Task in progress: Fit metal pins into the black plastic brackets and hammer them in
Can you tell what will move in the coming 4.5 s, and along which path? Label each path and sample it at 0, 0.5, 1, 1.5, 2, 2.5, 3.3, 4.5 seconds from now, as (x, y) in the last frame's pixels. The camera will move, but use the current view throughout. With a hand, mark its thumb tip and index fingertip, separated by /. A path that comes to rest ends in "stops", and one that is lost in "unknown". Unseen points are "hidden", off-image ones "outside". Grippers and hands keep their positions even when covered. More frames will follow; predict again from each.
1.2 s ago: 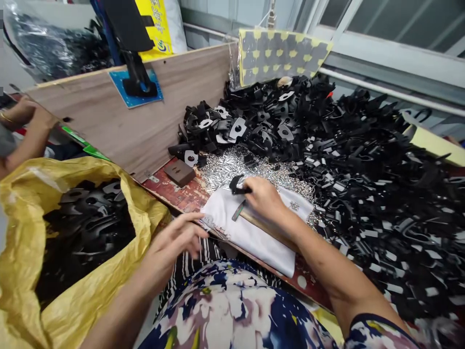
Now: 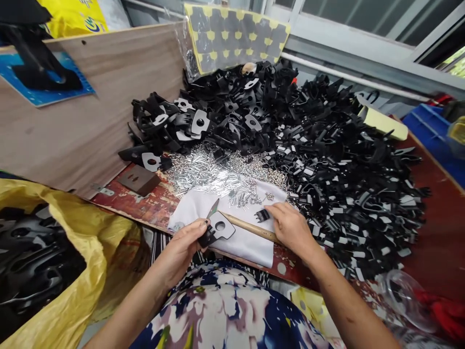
black plastic bracket with round hole: (217, 229) (242, 227) (235, 225) (226, 222) (236, 227) (219, 221) (214, 216) (206, 213)
small black plastic clip: (262, 215) (252, 214) (236, 233) (225, 232) (235, 242) (209, 231) (206, 229) hidden
small metal pin: hidden hidden hidden hidden (243, 245) (221, 230) hidden hidden
left hand: (210, 224)/(213, 231) (238, 232)/(238, 234) (235, 233)/(236, 235) (227, 233)/(226, 234) (239, 245)/(232, 253) (220, 231)/(213, 239) (210, 212)/(211, 221) (210, 214)/(206, 222)
right hand: (275, 218)/(262, 209) (256, 215)/(248, 212) (241, 234)/(230, 226) (255, 200)/(255, 202) (241, 251)/(245, 247) (246, 212)/(243, 216) (232, 222)/(222, 222) (206, 230)/(198, 241)

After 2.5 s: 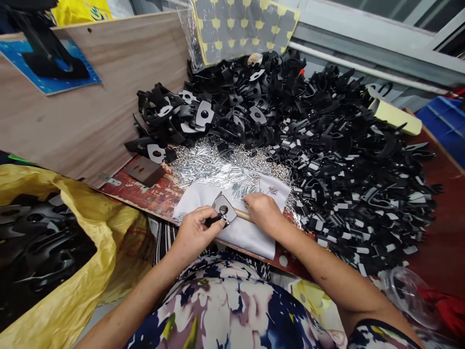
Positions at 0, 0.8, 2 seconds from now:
black plastic bracket with round hole: (223, 211) (220, 205) (213, 202)
left hand: (224, 221)/(216, 228) (214, 202)/(215, 211) (214, 204)/(210, 212)
right hand: (249, 205)/(247, 209) (236, 212)/(226, 211) (210, 219)/(202, 229)

